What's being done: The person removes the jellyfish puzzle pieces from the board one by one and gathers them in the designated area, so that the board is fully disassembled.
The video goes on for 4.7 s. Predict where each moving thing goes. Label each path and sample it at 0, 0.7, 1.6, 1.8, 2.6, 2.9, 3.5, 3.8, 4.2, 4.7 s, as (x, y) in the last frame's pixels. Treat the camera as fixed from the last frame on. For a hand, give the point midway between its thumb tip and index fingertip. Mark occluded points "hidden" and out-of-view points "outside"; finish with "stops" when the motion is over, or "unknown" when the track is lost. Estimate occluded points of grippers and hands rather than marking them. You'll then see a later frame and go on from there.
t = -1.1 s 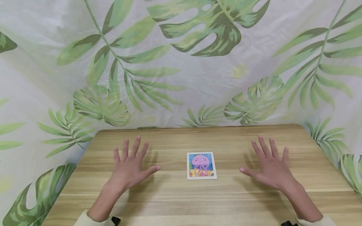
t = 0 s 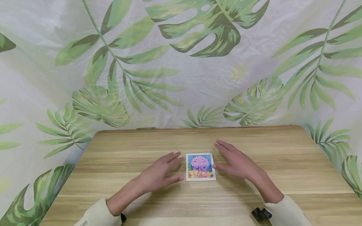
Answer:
left hand: (177, 166) (181, 172) (182, 176) (182, 178) (183, 180) unknown
right hand: (208, 154) (194, 155) (188, 156) (188, 157) (187, 157) (187, 157) (187, 157) (188, 157) (187, 157) (186, 154)

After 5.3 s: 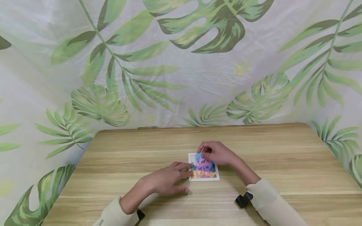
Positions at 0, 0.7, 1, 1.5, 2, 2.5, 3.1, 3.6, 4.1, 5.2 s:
blue corner puzzle piece with pink patch: (200, 157) (213, 157) (220, 157) (223, 157) (223, 157) (223, 157) hidden hidden hidden hidden
right hand: (194, 153) (206, 153) (213, 154) (216, 153) (216, 155) (215, 155) (207, 154) (199, 157) (196, 159) (196, 159)

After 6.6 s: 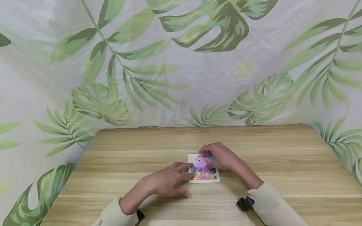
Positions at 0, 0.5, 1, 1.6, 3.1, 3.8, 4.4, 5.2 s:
pink puzzle piece with jellyfish eyes: (203, 159) (202, 159) (201, 159) (201, 159) (217, 156) (229, 157) (236, 158) (233, 157)
right hand: (195, 160) (195, 160) (195, 160) (197, 156) (211, 153) (222, 153) (229, 155) (227, 156)

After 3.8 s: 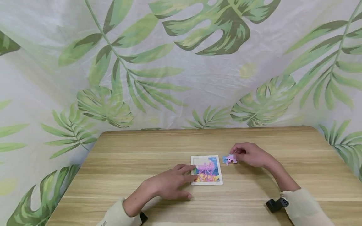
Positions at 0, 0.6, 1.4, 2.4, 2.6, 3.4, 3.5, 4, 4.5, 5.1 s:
right hand: (225, 155) (232, 157) (229, 158) (229, 158) (229, 158) (220, 156) (217, 156) (209, 158) (205, 161) (205, 161)

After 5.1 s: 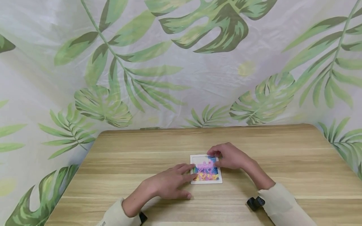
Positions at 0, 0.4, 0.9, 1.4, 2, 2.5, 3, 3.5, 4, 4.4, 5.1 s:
blue corner puzzle piece with pink tab: (213, 160) (213, 160) (213, 160) (213, 160) (212, 160) (212, 159) (220, 159) (230, 159) (245, 160) stops
right hand: (204, 160) (205, 160) (204, 159) (205, 159) (205, 157) (207, 156) (214, 156) (223, 155) (236, 156) (239, 156) (240, 157)

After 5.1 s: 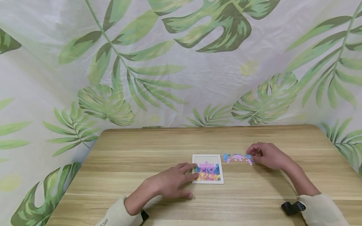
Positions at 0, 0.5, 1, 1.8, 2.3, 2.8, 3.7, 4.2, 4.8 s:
right hand: (242, 156) (240, 156) (240, 156) (239, 155) (227, 155) (212, 160) (194, 165) stops

